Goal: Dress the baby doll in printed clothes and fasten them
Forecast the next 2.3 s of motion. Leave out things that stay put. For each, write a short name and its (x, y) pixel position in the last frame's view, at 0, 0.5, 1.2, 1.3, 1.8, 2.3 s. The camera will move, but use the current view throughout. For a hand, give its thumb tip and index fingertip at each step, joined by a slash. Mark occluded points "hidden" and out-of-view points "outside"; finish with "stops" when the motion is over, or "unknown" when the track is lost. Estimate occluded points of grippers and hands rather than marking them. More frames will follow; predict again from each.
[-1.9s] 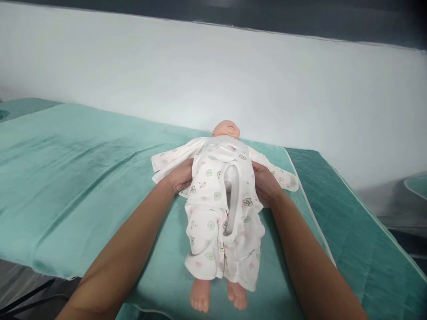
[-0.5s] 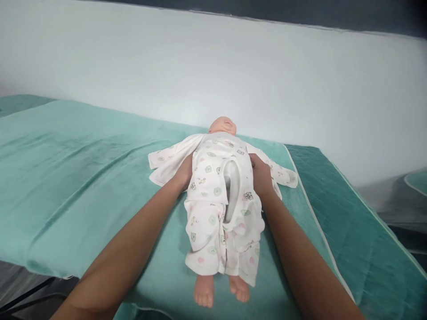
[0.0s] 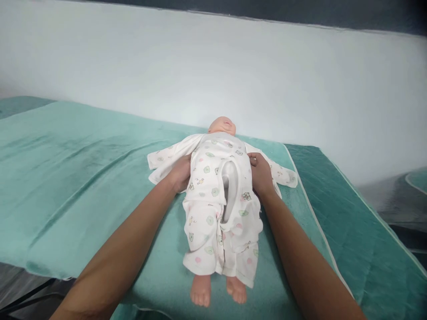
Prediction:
left hand: (210, 158)/(211, 159) (196, 155)/(198, 152) (217, 147)/(210, 147) (217, 146)/(209, 147) (218, 142)/(210, 145) (212, 134)/(206, 137)
right hand: (245, 161)/(244, 159) (248, 154)/(244, 141) (231, 152)/(237, 155) (229, 150)/(236, 153) (231, 148)/(238, 156) (226, 136)/(232, 143)

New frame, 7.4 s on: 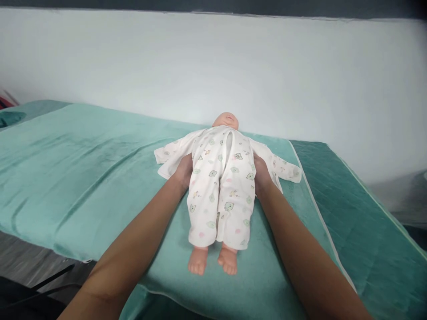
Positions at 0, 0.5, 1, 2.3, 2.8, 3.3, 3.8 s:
baby doll: (223, 162) (220, 174) stops
white printed baby pants: (222, 185) (220, 192) (220, 193) (217, 204) (217, 206) (217, 223) (217, 201)
left hand: (207, 154)/(211, 151) (189, 178)/(194, 171) (187, 244)/(189, 239) (223, 258)/(229, 254) (219, 259)/(226, 259) (190, 253)/(200, 249) (200, 194)/(206, 186)
right hand: (242, 154)/(239, 153) (252, 193)/(257, 173) (213, 248)/(207, 250) (237, 266)/(235, 275) (244, 270)/(240, 275) (260, 269)/(257, 273) (237, 200)/(231, 192)

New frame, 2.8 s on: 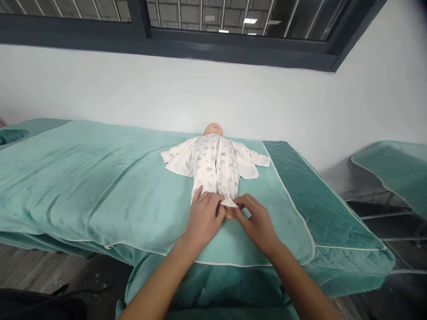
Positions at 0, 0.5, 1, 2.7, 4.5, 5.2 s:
baby doll: (215, 161) (215, 161) (214, 163) (214, 163) (212, 172) (212, 172)
white printed baby pants: (216, 173) (217, 180) (214, 182) (214, 179) (211, 188) (211, 188)
white printed baby shirt: (189, 155) (189, 155) (189, 155) (189, 155) (203, 159) (211, 168)
left hand: (220, 205)/(224, 205) (202, 202)/(208, 198) (202, 178)/(205, 174) (200, 173)/(198, 176) (178, 153)/(176, 159) (201, 136)/(206, 138)
right hand: (235, 207)/(233, 209) (245, 209)/(244, 214) (228, 181)/(223, 176) (224, 181)/(221, 175) (217, 137)/(216, 138) (220, 138)/(217, 138)

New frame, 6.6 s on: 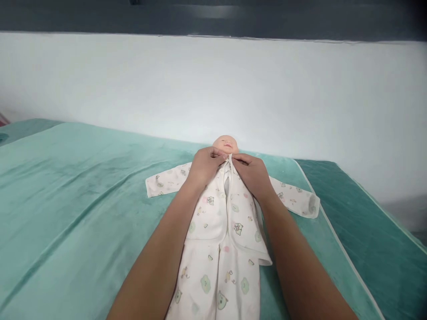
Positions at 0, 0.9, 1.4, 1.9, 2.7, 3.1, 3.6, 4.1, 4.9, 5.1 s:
left hand: (227, 158)/(227, 160) (227, 164)/(226, 156) (220, 163)/(228, 157) (215, 164)/(227, 161) (217, 170)/(224, 172) (223, 177)/(222, 179) (228, 173)/(226, 177) (228, 178)/(226, 180) (231, 181)/(225, 178) (228, 183)/(225, 182)
right hand: (233, 160)/(227, 160) (228, 166)/(229, 163) (232, 165)/(230, 167) (231, 167)/(228, 177) (233, 183)/(231, 175) (231, 181)/(234, 186) (235, 177)/(236, 180) (228, 182)/(230, 178) (225, 190)/(229, 178) (228, 201)/(236, 196)

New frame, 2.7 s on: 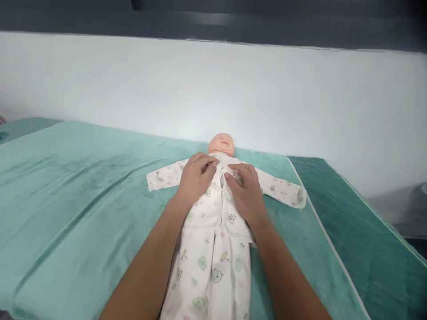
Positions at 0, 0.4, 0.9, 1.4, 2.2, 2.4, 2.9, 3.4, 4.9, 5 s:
left hand: (214, 164)/(220, 166) (219, 170)/(218, 172) (223, 166)/(221, 169) (223, 170)/(222, 172) (226, 172)/(221, 171) (223, 174)/(221, 175) (221, 195)/(216, 195) (225, 186)/(218, 188) (220, 190)/(216, 185) (220, 190)/(216, 184)
right hand: (228, 175)/(227, 168) (226, 174)/(229, 178) (229, 169)/(231, 172) (223, 173)/(226, 171) (221, 181)/(224, 171) (223, 191)/(231, 186) (231, 198)/(239, 204) (223, 180)/(230, 192) (220, 176)/(219, 189) (219, 177)/(219, 189)

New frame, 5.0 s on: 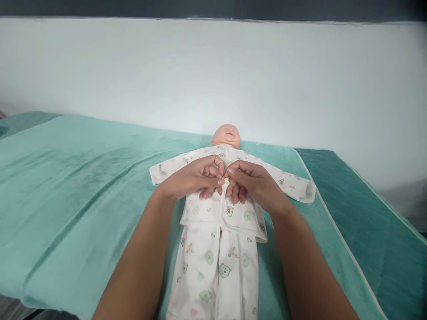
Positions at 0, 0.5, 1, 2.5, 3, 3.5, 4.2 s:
white printed baby shirt: (224, 188) (224, 188) (222, 187) (223, 182) (225, 183) (225, 178) (227, 180)
left hand: (227, 182)/(222, 176) (226, 193)/(219, 185) (188, 156)/(189, 152) (149, 167)/(152, 161) (145, 167)/(141, 157) (138, 177)/(144, 166) (141, 183)/(146, 172)
right hand: (226, 168)/(226, 181) (226, 178)/(225, 181) (242, 159)/(238, 152) (308, 187)/(309, 180) (322, 194)/(328, 184) (281, 255)/(280, 238) outside

